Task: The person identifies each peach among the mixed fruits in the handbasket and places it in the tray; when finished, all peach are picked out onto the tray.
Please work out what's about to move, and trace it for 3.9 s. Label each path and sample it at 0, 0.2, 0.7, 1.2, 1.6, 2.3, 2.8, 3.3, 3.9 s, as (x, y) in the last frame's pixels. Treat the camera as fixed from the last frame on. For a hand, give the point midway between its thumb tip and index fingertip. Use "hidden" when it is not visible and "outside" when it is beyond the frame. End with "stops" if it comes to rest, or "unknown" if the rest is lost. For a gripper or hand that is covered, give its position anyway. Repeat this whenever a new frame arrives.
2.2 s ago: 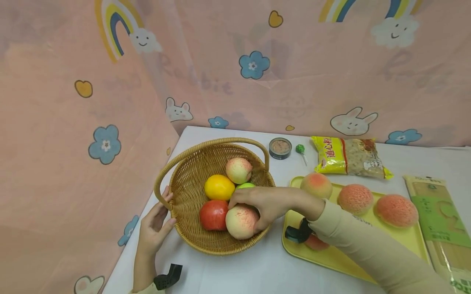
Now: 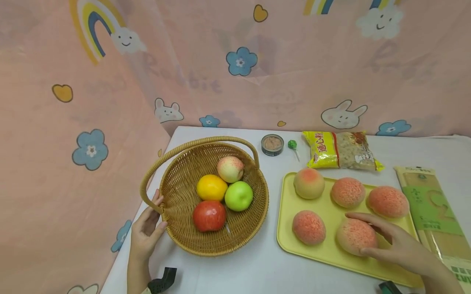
round pink speckled peach: (356, 237) (355, 237) (352, 240) (351, 245) stops
right hand: (358, 228) (356, 228) (352, 232) (358, 220) (328, 210) (254, 186) (219, 168) (211, 159) (222, 163)

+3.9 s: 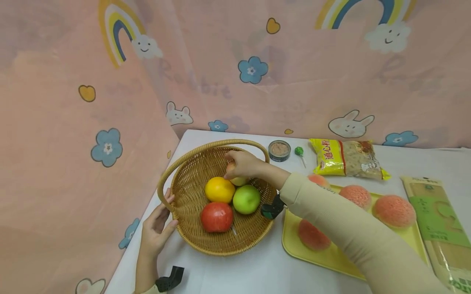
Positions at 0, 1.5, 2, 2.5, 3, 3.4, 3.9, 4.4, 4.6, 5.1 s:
oblong pink speckled peach: (238, 173) (238, 176) (224, 173) (218, 177) (242, 186) (307, 196) (390, 226) (414, 247) (408, 249) hidden
right hand: (231, 166) (239, 174) (226, 171) (222, 174) (249, 184) (317, 196) (398, 227) (423, 245) (417, 244) unknown

